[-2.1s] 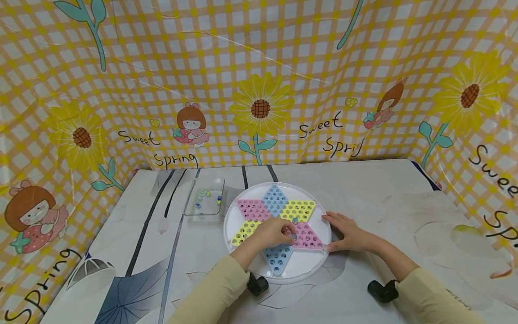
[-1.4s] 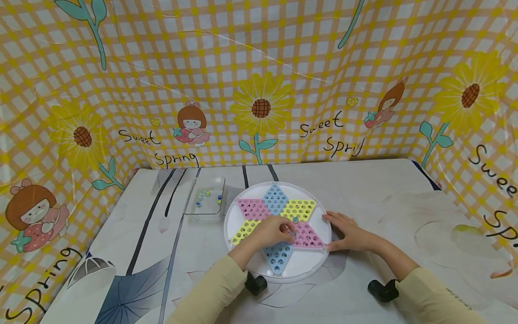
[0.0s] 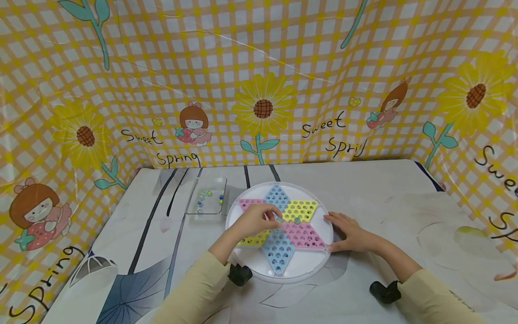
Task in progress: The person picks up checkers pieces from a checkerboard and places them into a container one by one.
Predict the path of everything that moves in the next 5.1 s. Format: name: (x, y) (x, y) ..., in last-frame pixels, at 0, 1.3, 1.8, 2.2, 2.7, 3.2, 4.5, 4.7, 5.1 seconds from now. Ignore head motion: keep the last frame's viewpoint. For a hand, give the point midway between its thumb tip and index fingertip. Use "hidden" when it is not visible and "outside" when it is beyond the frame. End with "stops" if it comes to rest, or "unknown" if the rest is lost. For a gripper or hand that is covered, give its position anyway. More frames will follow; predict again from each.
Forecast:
clear glass marble: (280, 221) (260, 208) (244, 202) (233, 199) (222, 196) (212, 196) (205, 196) hidden hidden
left hand: (294, 221) (274, 208) (259, 203) (249, 201) (237, 196) (228, 195) (222, 196) (227, 196) (243, 195)

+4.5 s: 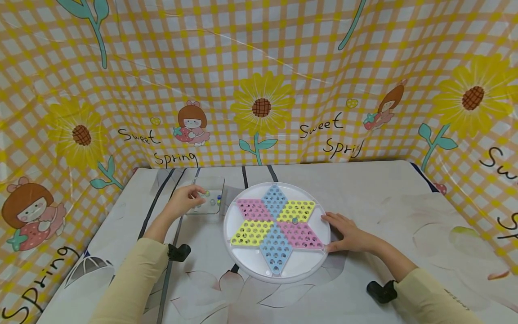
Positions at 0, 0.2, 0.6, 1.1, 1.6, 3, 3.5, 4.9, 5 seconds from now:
left hand: (220, 196) (225, 195) (241, 195) (267, 198) (288, 205) (308, 219) stops

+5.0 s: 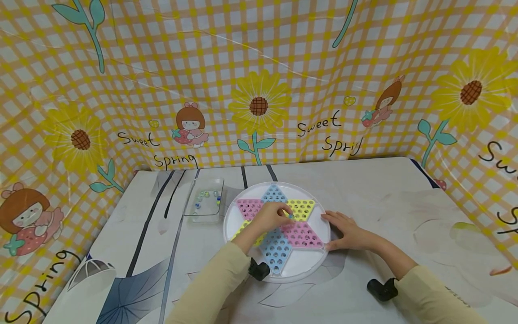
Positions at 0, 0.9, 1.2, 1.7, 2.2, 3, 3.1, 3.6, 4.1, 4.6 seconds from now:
light blue glass marble: (291, 217) (283, 212) (277, 208) (269, 203) (260, 200) (241, 195) (238, 195) (224, 193) (213, 194) (203, 196)
left hand: (306, 217) (297, 212) (292, 209) (284, 204) (274, 200) (256, 195) (254, 194) (240, 193) (229, 195) (219, 196)

